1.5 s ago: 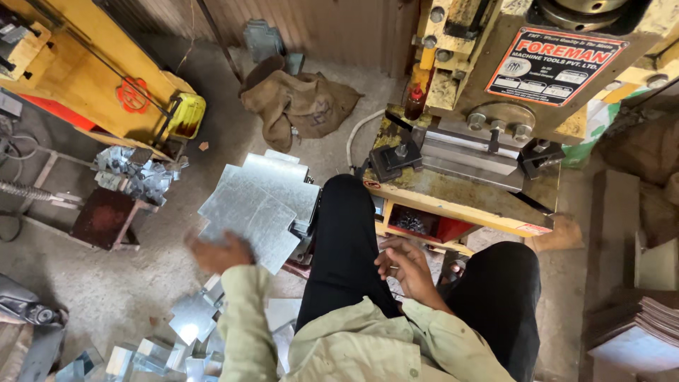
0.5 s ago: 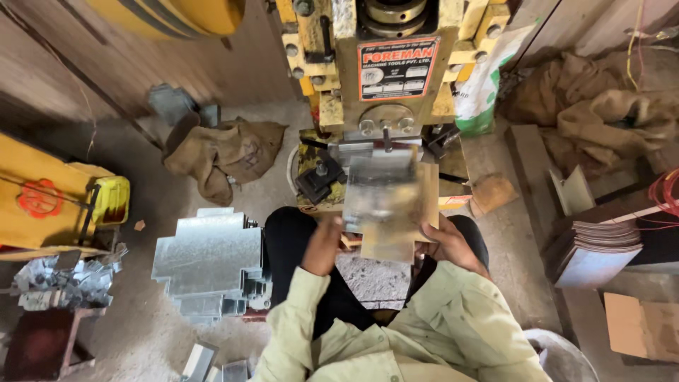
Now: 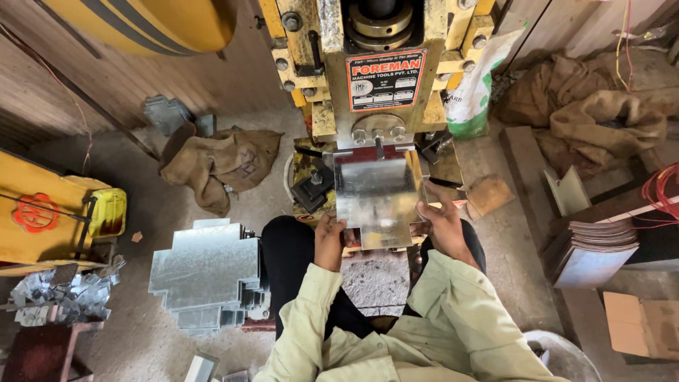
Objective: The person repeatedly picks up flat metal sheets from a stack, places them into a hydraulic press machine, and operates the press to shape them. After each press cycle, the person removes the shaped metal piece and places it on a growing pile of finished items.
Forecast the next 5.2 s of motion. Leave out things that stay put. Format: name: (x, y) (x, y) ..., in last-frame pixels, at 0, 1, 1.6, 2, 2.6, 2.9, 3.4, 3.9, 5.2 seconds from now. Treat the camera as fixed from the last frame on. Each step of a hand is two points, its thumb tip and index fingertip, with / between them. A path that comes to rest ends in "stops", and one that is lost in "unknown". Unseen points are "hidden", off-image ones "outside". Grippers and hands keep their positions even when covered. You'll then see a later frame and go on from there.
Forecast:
notched galvanized metal sheet: (378, 197) (383, 185) (382, 189) (377, 186) (375, 163) (378, 182) (381, 182) (376, 180) (382, 212)
left hand: (343, 221)/(343, 215) (324, 209)/(347, 200) (338, 216)/(341, 219) (340, 217)/(348, 213) (317, 209)/(341, 207) (337, 211)/(356, 208) (349, 214)/(348, 203) (346, 206)/(345, 191) (315, 197)/(350, 199)
right hand: (420, 205)/(425, 183) (429, 184)/(420, 180) (433, 214)/(442, 195) (422, 209)/(423, 192) (448, 183)/(429, 184) (434, 178)/(423, 181) (384, 214)/(379, 216) (387, 214)/(384, 215) (427, 198)/(422, 184)

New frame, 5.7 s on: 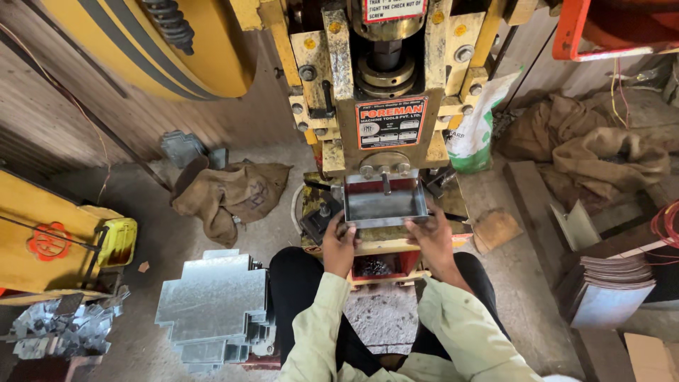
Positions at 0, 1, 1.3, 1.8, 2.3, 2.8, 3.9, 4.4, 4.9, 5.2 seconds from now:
notched galvanized metal sheet: (384, 203) (393, 198) (384, 218) (276, 309) hidden hidden hidden hidden hidden hidden
notched galvanized metal sheet: (212, 299) (212, 299) (212, 299) (212, 299) (189, 287) (213, 278) (404, 254) (400, 224) (401, 222) (406, 204)
left hand: (353, 229)/(345, 212) (367, 224)/(344, 201) (364, 240)/(334, 216) (374, 269)/(372, 260) (242, 225)/(232, 216) (188, 307)/(160, 312) (336, 257)/(336, 250) (358, 248)/(364, 240) (344, 238)/(365, 239) (336, 238)/(359, 233)
right hand: (408, 226)/(423, 203) (414, 216)/(434, 194) (430, 220)/(418, 212) (325, 309)/(338, 268) (323, 309)/(312, 313) (357, 290)/(350, 292) (449, 275)/(435, 248) (445, 238)/(445, 218) (462, 222)/(442, 215) (478, 212)/(448, 206)

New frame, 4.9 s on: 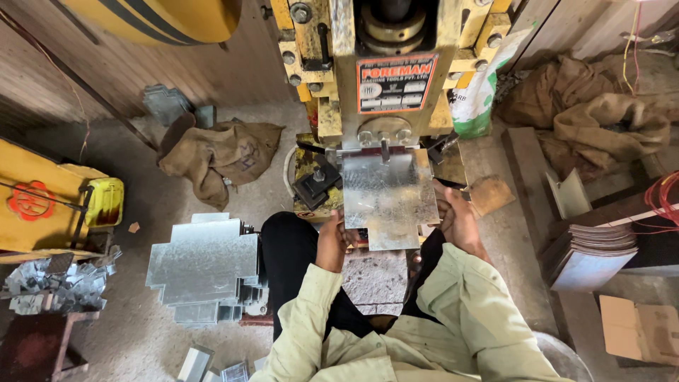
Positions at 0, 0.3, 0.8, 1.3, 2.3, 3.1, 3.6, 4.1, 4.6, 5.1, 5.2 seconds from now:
notched galvanized metal sheet: (389, 193) (394, 174) (391, 193) (386, 196) (382, 191) (391, 185) (378, 189) (384, 176) (394, 221) (384, 178) (383, 175)
left hand: (332, 211)/(354, 211) (324, 212)/(347, 206) (365, 231)/(386, 223) (349, 221)/(352, 221) (330, 216)/(350, 213) (355, 220)/(368, 214) (352, 224)/(355, 214) (379, 213)/(382, 210) (361, 231)/(365, 237) (355, 209)/(343, 190) (348, 201)/(343, 185)
right hand: (450, 191)/(431, 184) (467, 179)/(436, 175) (399, 265)/(385, 264) (442, 228)/(446, 209) (439, 208)/(426, 201) (408, 219)/(410, 209) (393, 221)/(389, 224) (412, 218)/(402, 222) (456, 197)/(416, 191) (399, 204)/(420, 181) (402, 197)/(421, 175)

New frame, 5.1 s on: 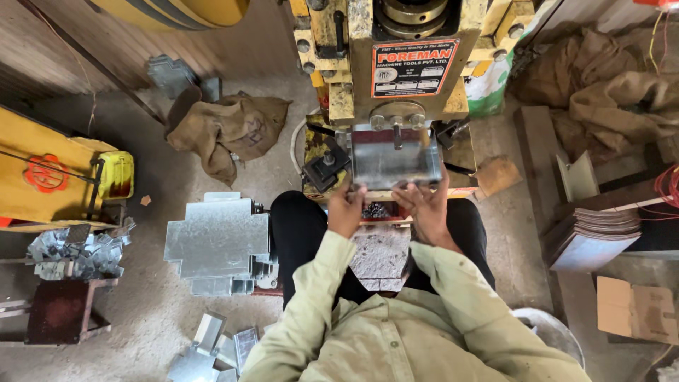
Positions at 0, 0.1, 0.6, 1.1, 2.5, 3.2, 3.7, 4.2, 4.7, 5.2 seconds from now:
notched galvanized metal sheet: (217, 239) (217, 239) (217, 239) (217, 239) (215, 226) (196, 225) (411, 220) (425, 197) (406, 175) (400, 169)
left hand: (365, 190)/(353, 170) (358, 182)/(353, 165) (359, 180)/(340, 164) (340, 187)/(345, 171) (252, 206)/(236, 191) (215, 256)/(202, 254) (366, 243)/(371, 242) (362, 223)/(364, 214) (368, 218)/(372, 214) (350, 200)/(361, 203)
right hand: (411, 186)/(434, 162) (415, 179)/(435, 156) (420, 177)/(443, 152) (433, 188)/(424, 178) (384, 264)/(384, 258) (373, 257)/(369, 251) (456, 219)/(430, 244) (448, 230)/(436, 215) (444, 199)/(450, 186) (452, 187)/(440, 178)

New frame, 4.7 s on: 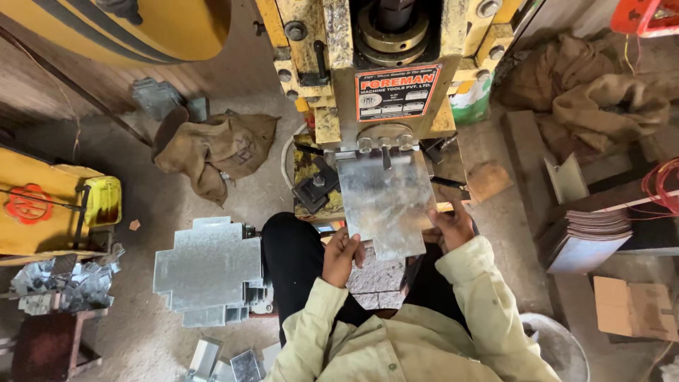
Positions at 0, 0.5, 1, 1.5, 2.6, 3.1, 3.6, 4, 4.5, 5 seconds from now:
notched galvanized metal sheet: (387, 202) (384, 194) (381, 188) (381, 189) (381, 186) (382, 177) (385, 181) (379, 180) (380, 177) (383, 169)
left hand: (357, 236)/(361, 231) (337, 217)/(350, 219) (325, 213)/(357, 219) (370, 232)/(350, 206) (334, 215)/(345, 210) (326, 211)/(354, 224) (351, 215)/(356, 204) (355, 211)/(349, 193) (368, 237)/(373, 230) (380, 184)/(386, 197)
right hand: (433, 213)/(438, 198) (439, 201)/(427, 191) (440, 174)/(415, 174) (393, 277)/(378, 277) (439, 197)/(424, 203) (442, 171)/(421, 173) (394, 214)/(398, 203) (386, 213)/(380, 212) (387, 209)/(387, 208) (406, 205)/(397, 209)

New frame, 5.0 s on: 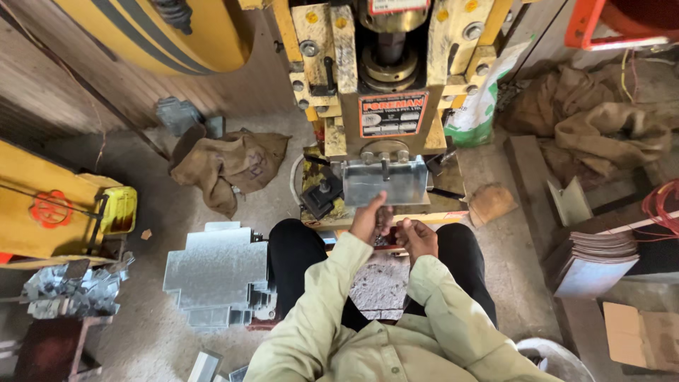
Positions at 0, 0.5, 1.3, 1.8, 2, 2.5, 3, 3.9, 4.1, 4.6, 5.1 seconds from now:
notched galvanized metal sheet: (385, 184) (393, 228) (385, 183) (384, 181) (388, 181) (341, 240) hidden hidden hidden hidden hidden
notched galvanized metal sheet: (216, 268) (216, 268) (216, 268) (216, 268) (216, 268) (216, 268) (216, 268) (214, 287) (204, 258) (382, 229) (386, 209)
left hand: (383, 199)/(388, 212) (345, 216)/(358, 224) (354, 209)/(345, 192) (357, 204)/(337, 186) (362, 214)/(346, 187) (381, 289)/(377, 274) (307, 249)/(306, 239) (187, 315)/(180, 320) (198, 293)/(189, 291) (343, 232)/(342, 225) (351, 232)/(352, 225)
right hand: (408, 222)/(400, 225) (435, 213)/(418, 197) (409, 204)/(424, 188) (405, 199)/(430, 174) (416, 198)/(424, 178) (381, 241)/(385, 221) (308, 318)/(299, 325) (366, 283)/(360, 284) (372, 278)/(364, 280) (420, 249)/(415, 236) (425, 221)/(432, 200)

